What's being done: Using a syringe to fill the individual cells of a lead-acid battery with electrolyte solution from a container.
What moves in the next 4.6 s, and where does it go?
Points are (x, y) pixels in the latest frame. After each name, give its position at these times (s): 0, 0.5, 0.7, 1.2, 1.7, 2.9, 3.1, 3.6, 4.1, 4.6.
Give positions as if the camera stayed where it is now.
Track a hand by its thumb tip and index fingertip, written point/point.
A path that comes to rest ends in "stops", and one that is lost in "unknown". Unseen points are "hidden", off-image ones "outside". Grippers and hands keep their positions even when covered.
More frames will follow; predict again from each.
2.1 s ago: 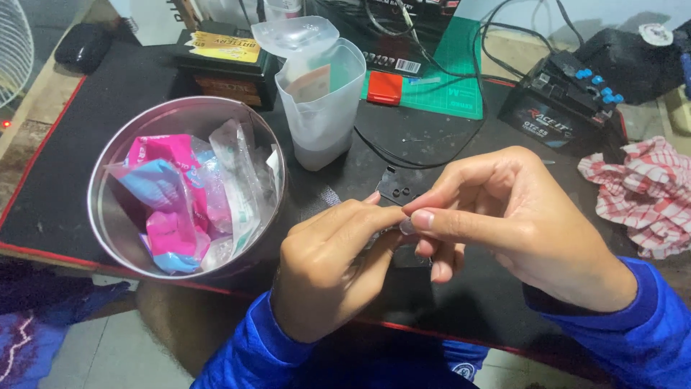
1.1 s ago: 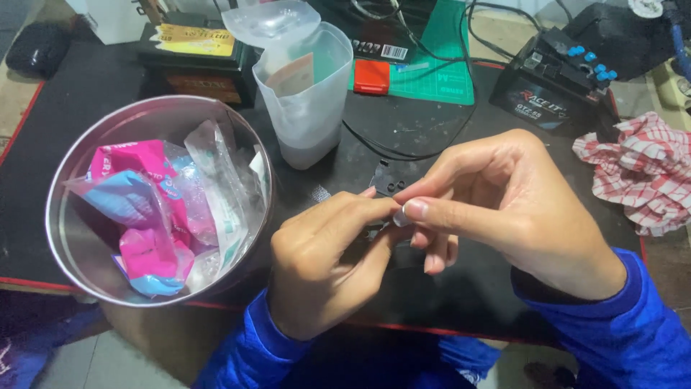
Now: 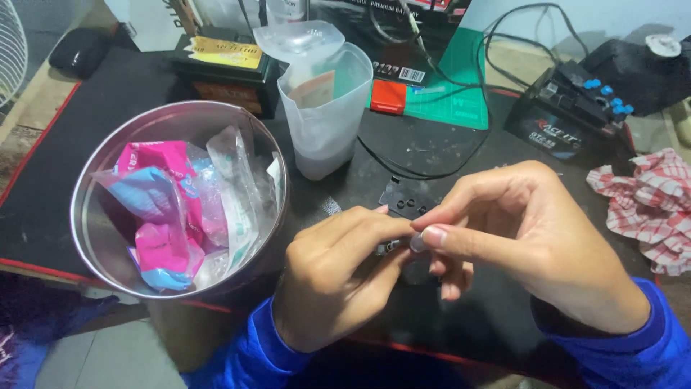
left hand: (414, 234)/(411, 233) (409, 243)/(411, 236) (409, 242)/(409, 237) (412, 240)/(413, 233) (396, 236)/(404, 224) (399, 235)/(407, 233) (398, 236)/(404, 231) (408, 242)/(402, 237) (410, 244)/(413, 233) (402, 247)/(417, 230)
right hand: (426, 240)/(419, 243) (425, 241)/(413, 236) (426, 236)/(416, 234) (408, 234)/(407, 224) (415, 241)/(400, 225) (427, 236)/(439, 205) (413, 237)/(401, 203) (444, 210)/(430, 227) (438, 211)/(435, 223) (437, 210)/(430, 224)

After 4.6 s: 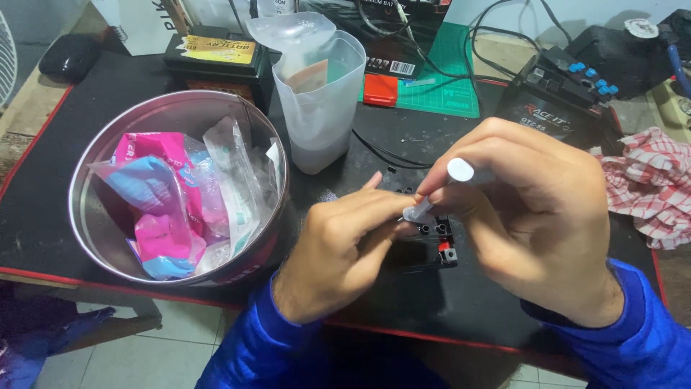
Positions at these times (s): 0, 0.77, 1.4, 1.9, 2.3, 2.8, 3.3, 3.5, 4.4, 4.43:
left hand: (402, 224)/(417, 205) (406, 228)/(412, 219) (411, 235)/(420, 213) (405, 225)/(423, 206) (407, 228)/(416, 218) (409, 231)/(416, 202) (413, 233)/(410, 222) (408, 232)/(413, 225) (417, 231)/(411, 219) (416, 231)/(412, 218)
right hand: (436, 176)/(430, 190) (448, 188)/(434, 197) (441, 179)/(434, 192) (449, 184)/(432, 195) (443, 186)/(427, 199) stops

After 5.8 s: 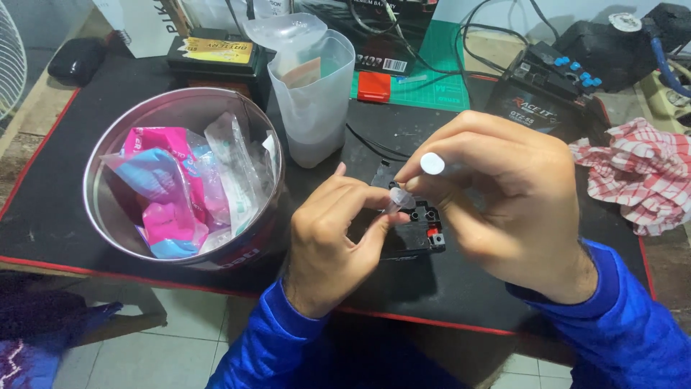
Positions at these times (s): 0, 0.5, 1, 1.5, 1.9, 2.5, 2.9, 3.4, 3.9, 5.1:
clear plastic syringe with blue needle hub: (401, 199) (400, 198) (438, 189) (449, 59) (190, 47) outside (88, 29) (107, 42) (139, 88) (139, 161)
round metal tin with plastic wrappers: (185, 178) (185, 178) (185, 178) (171, 184) (216, 181) (183, 173) (174, 171) (87, 166) stops
left hand: (394, 211)/(392, 211) (393, 255)/(370, 218) (289, 312)/(263, 324) (211, 281)/(36, 209) (238, 276)/(121, 193) (221, 263)/(114, 161) (221, 262)/(112, 162) (82, 288)/outside (163, 131)/(151, 88) (157, 140)/(153, 152)
right hand: (429, 175)/(411, 178) (414, 167)/(411, 177) (516, 131)/(492, 147) (465, 67)/(510, 18) unknown

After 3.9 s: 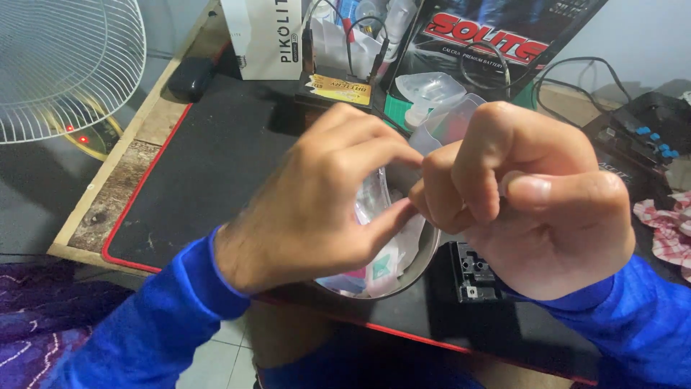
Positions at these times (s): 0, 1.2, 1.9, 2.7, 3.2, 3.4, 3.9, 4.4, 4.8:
clear plastic syringe with blue needle hub: (475, 192) (447, 243) (424, 230) (432, 226) (423, 230) (419, 241) (434, 243) (420, 244) (435, 251)
left hand: (421, 205)/(422, 171) (436, 219)/(432, 228) (420, 220)/(426, 220) (420, 219)/(423, 216) (401, 216)/(416, 221) (404, 221)/(414, 233) (419, 226)/(426, 233) (400, 224)/(417, 236) (420, 233)/(426, 242)
right hand: (517, 195)/(494, 204) (492, 274)/(431, 248) (431, 258)/(430, 227) unknown

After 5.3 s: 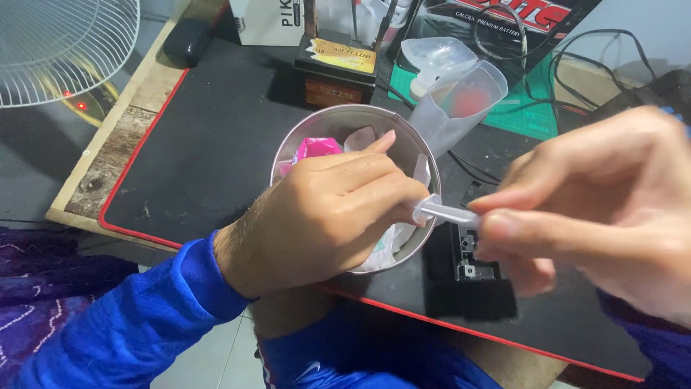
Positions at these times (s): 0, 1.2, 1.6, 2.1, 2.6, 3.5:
clear plastic syringe with blue needle hub: (426, 209) (409, 208) (421, 206) (409, 206) (414, 210) (415, 206)
left hand: (421, 205)/(417, 205) (404, 195)/(419, 191) (413, 209)/(418, 207) (403, 204)/(412, 199) (415, 205)/(417, 201) (408, 202)/(414, 205)
right hand: (462, 239)/(460, 232) (418, 214)/(426, 220) (429, 205)/(434, 209) (430, 204)/(448, 215) (432, 220)/(449, 234) (473, 224)/(471, 234)

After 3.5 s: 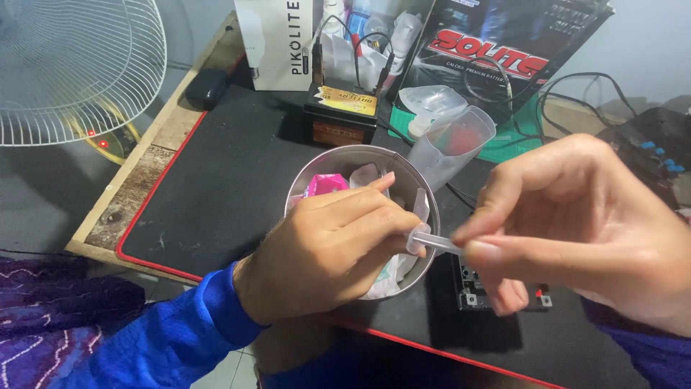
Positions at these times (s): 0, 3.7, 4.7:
clear plastic syringe with blue needle hub: (418, 239) (575, 276) (559, 273)
left hand: (411, 235)/(417, 237) (591, 268)/(585, 267) (565, 268)/(567, 262)

